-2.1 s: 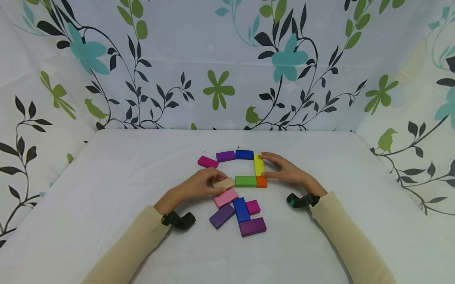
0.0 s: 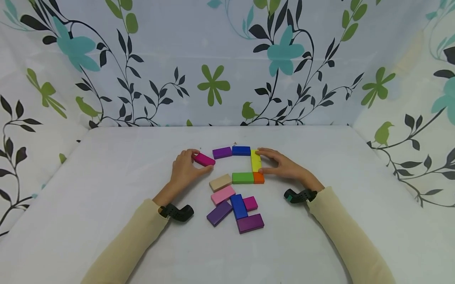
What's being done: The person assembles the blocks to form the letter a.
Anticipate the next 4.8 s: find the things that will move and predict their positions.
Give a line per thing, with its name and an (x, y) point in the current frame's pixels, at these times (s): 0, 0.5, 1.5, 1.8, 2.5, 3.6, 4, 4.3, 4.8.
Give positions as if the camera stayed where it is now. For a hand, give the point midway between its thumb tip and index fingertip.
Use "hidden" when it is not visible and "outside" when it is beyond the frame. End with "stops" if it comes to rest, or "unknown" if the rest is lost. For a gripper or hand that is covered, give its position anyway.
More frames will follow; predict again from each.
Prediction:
long magenta block: (205, 159) (206, 161) (219, 163) (224, 166) (234, 170) (266, 183) (265, 190) (265, 196) (263, 195)
left hand: (202, 160) (203, 161) (215, 164) (221, 166) (231, 171) (261, 183) (261, 190) (261, 195) (259, 197)

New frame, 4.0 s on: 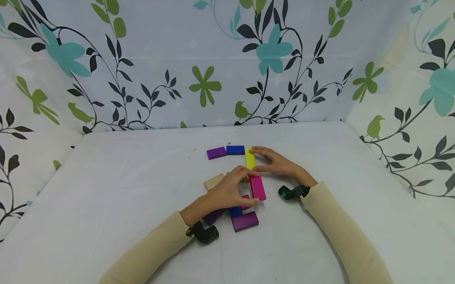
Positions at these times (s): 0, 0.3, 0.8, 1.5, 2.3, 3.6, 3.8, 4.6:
left hand: (254, 188) (255, 193) (253, 195) (254, 193) (254, 192) (227, 187) (222, 191) (208, 205)

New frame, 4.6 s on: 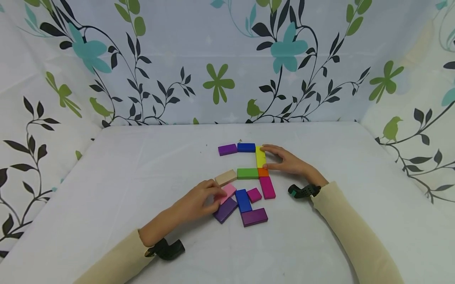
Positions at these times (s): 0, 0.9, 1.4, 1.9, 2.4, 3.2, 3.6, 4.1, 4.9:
light pink block: (225, 193) (221, 199) (214, 203) (211, 199) (211, 195) (212, 195) (212, 187) stops
left hand: (219, 199) (218, 205) (211, 205) (209, 202) (208, 199) (210, 192) (215, 209) (219, 220) (220, 219)

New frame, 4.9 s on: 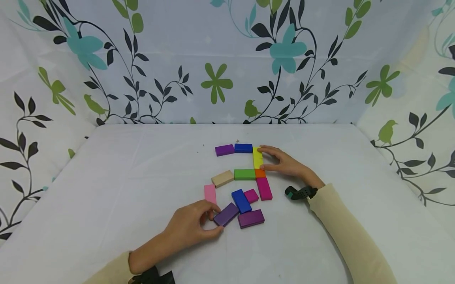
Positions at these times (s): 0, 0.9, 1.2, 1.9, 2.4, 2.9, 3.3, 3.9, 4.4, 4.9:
dark violet block: (226, 215) (229, 217) (228, 216) (227, 214) (229, 213) (237, 214) stops
blue block: (241, 201) (241, 201) (241, 201) (241, 201) (241, 201) (241, 201) (244, 202) (247, 205) (252, 212) (255, 215)
plum purple block: (251, 219) (253, 222) (253, 222) (253, 222) (253, 222) (253, 222) (253, 222) (254, 222) (261, 229) (267, 234)
left hand: (217, 221) (219, 219) (219, 215) (219, 215) (223, 212) (233, 209) (239, 204) (241, 204) (246, 209) (247, 213)

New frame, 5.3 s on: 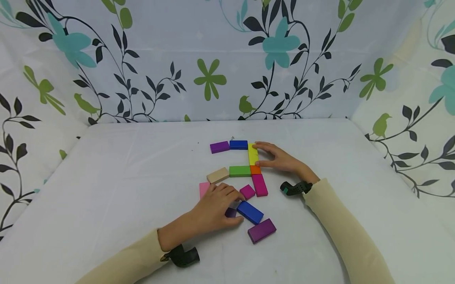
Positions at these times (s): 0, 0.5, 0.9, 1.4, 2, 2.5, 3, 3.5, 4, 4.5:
left hand: (239, 209) (240, 215) (240, 216) (234, 217) (235, 219) (237, 219) (241, 204) (246, 194) (243, 191) (249, 192)

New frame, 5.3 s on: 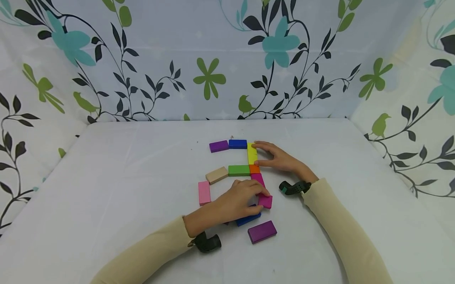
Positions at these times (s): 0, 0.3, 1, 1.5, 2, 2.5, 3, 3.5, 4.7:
left hand: (262, 202) (261, 204) (259, 203) (252, 207) (244, 215) (235, 217) (232, 217) (229, 210) (224, 219)

